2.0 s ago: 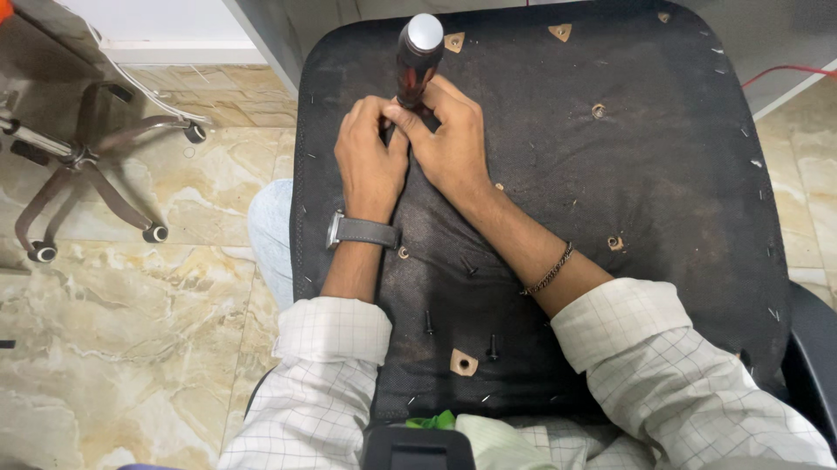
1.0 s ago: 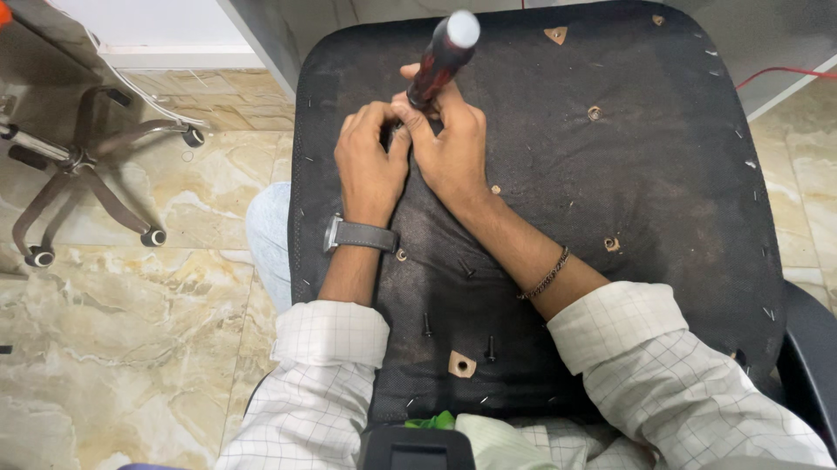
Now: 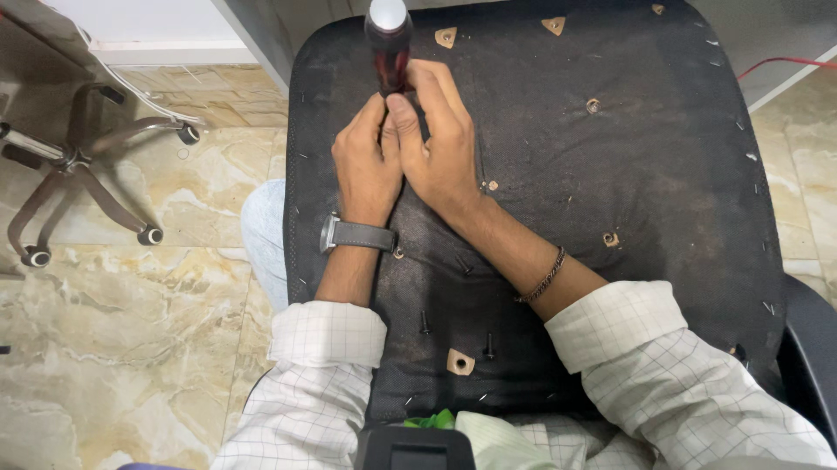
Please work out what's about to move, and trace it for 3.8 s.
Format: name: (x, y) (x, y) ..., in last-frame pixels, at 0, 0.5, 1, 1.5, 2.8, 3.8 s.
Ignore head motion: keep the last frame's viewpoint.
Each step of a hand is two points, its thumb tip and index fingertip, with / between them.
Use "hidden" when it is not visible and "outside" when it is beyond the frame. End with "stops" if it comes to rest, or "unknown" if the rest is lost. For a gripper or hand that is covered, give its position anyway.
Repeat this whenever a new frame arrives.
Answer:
red and black screwdriver: (390, 63) (401, 83) (413, 73) (416, 74) (432, 102) (455, 110)
left hand: (396, 109)/(392, 105) (386, 113)/(379, 116) (395, 112)/(383, 116) (396, 115)/(397, 104) (407, 130)/(393, 123) (405, 125)/(389, 126)
right hand: (393, 101)/(392, 74) (381, 111)/(402, 95) (385, 107)/(401, 100) (387, 108)/(395, 100) (401, 102)/(409, 93) (409, 95)/(414, 96)

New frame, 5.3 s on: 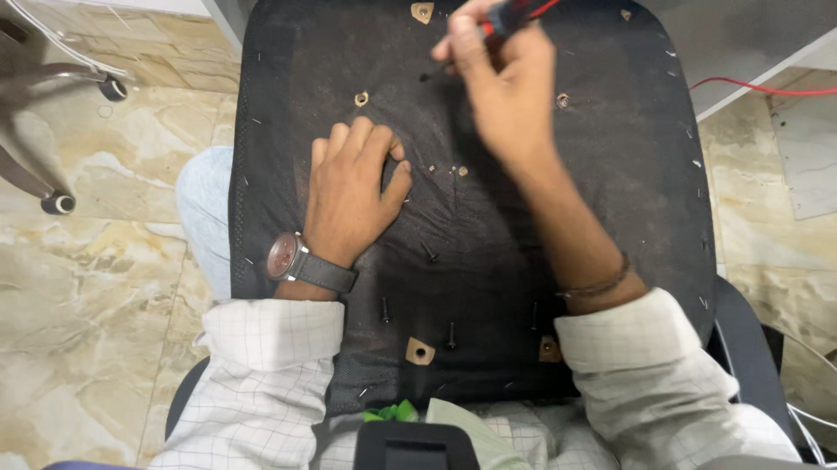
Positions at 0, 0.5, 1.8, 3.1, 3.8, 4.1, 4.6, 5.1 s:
red and black screwdriver: (507, 18) (720, 96) (724, 154) (668, 231) (639, 341) (663, 262) (715, 219) (716, 216)
black chair seat cushion: (473, 180) (473, 180) (473, 180) (470, 194) (456, 209) (443, 208) (443, 199) (443, 199)
short black screw: (385, 311) (385, 311) (385, 311) (385, 311) (385, 311) (393, 304) (407, 293) (422, 282)
short black screw: (451, 336) (451, 336) (451, 336) (451, 336) (451, 336) (447, 323) (440, 300) (432, 274)
left hand: (407, 166)/(395, 155) (471, 242)/(454, 175) (577, 262)/(562, 235) (287, 323)/(273, 315) (295, 328)/(230, 287) (500, 372)/(497, 302) (504, 306)/(476, 238) (475, 283)/(421, 186)
right hand: (461, 21)/(456, 28) (638, 115)/(638, 110) (636, 181)/(642, 187) (604, 194)/(603, 249) (554, 290)/(546, 341) (577, 238)/(568, 296) (636, 203)/(615, 256) (635, 204)/(613, 257)

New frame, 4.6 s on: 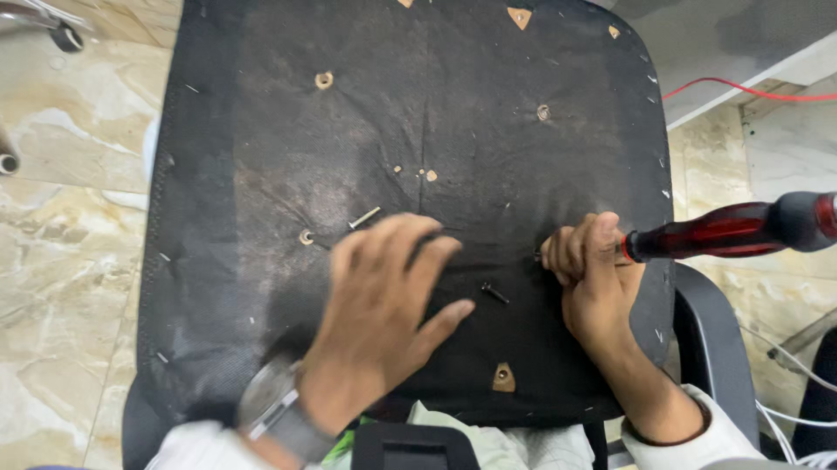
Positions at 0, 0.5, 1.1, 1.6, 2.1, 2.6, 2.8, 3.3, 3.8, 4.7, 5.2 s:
red and black screwdriver: (687, 239) (688, 236) (724, 219) (734, 191) (720, 180) (705, 191) (699, 195) (718, 183) (720, 215) (682, 223) (689, 221)
short black screw: (496, 292) (496, 292) (496, 292) (496, 292) (520, 265) (545, 237) (537, 216) (540, 263) (529, 253) (530, 256) (535, 257)
short black screw: (379, 296) (393, 282) hidden hidden (414, 278) (414, 278) (414, 278) (414, 278) hidden hidden hidden
short black screw: (410, 303) (403, 275) hidden hidden (411, 255) stops
left hand: (475, 310)/(452, 240) (446, 284)/(397, 178) (494, 260)/(491, 232) (558, 274)/(551, 250) (566, 332)/(575, 288) (539, 236)/(538, 227) (533, 219)/(539, 207) (546, 273)/(531, 264) (531, 267)/(517, 255) (536, 269)/(529, 256) (537, 267)/(539, 255)
right hand: (614, 216)/(587, 265) (613, 217)/(584, 265) (669, 193)/(627, 247) (676, 208)/(632, 236) (666, 203)/(624, 233) (655, 215)/(612, 239) (654, 222)/(607, 243) (668, 207)/(621, 229) (645, 231)/(607, 233) (593, 235)/(568, 240) (608, 230)/(578, 245)

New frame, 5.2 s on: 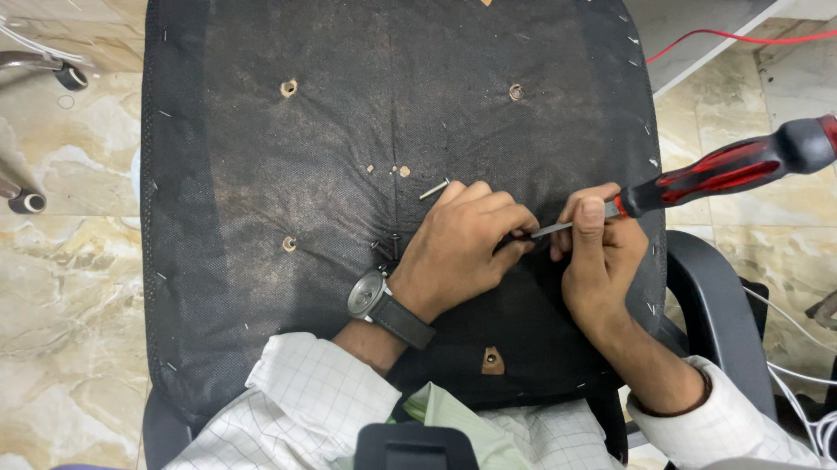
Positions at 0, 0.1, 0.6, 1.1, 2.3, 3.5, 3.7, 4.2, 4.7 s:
red and black screwdriver: (680, 185) (682, 184) (692, 186) (692, 206) (666, 202) (627, 190) (597, 216) (601, 168) (620, 119)
right hand: (595, 203)/(569, 220) (598, 199)/(573, 216) (613, 199)/(581, 218) (607, 209)/(582, 214) (558, 224)/(554, 218) (540, 221)/(536, 220) (526, 226)/(531, 228) (542, 222)/(551, 211) (554, 201)/(584, 177)

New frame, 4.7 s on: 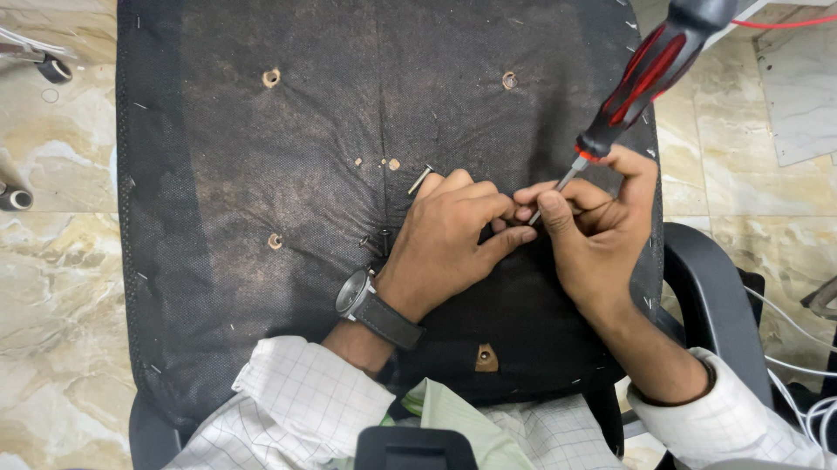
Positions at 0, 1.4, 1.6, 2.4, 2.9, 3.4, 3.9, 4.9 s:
red and black screwdriver: (623, 104) (621, 169) (636, 158) (636, 163) (630, 177) (622, 197) (626, 182) (638, 178)
right hand: (553, 192)/(584, 166) (539, 214)/(541, 194) (546, 208)/(542, 191) (541, 208)/(541, 195) (542, 213)/(535, 194) (532, 216)/(537, 213) (542, 213)/(544, 208) (548, 213)/(553, 204)

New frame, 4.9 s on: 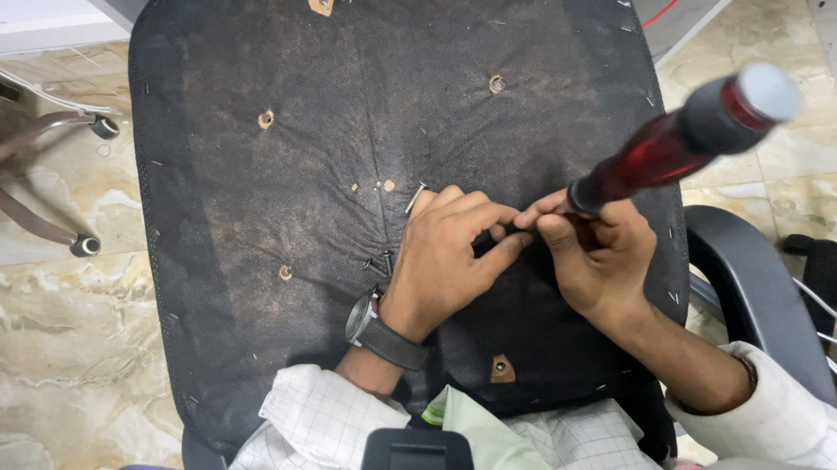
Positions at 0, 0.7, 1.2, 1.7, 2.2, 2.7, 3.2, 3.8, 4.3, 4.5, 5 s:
red and black screwdriver: (634, 167) (625, 163) (626, 166) (632, 150) (623, 166) (617, 174) (612, 143) (633, 147) (604, 148) (612, 140) (623, 170)
right hand: (542, 214)/(549, 204) (532, 219)/(540, 209) (535, 217)/(541, 208) (541, 214)/(548, 202) (538, 215)/(539, 202) (534, 219)/(533, 210) (546, 210)/(540, 198) (544, 210)/(540, 203) (538, 214)/(534, 200) (535, 211)/(540, 199) (532, 218)/(549, 204)

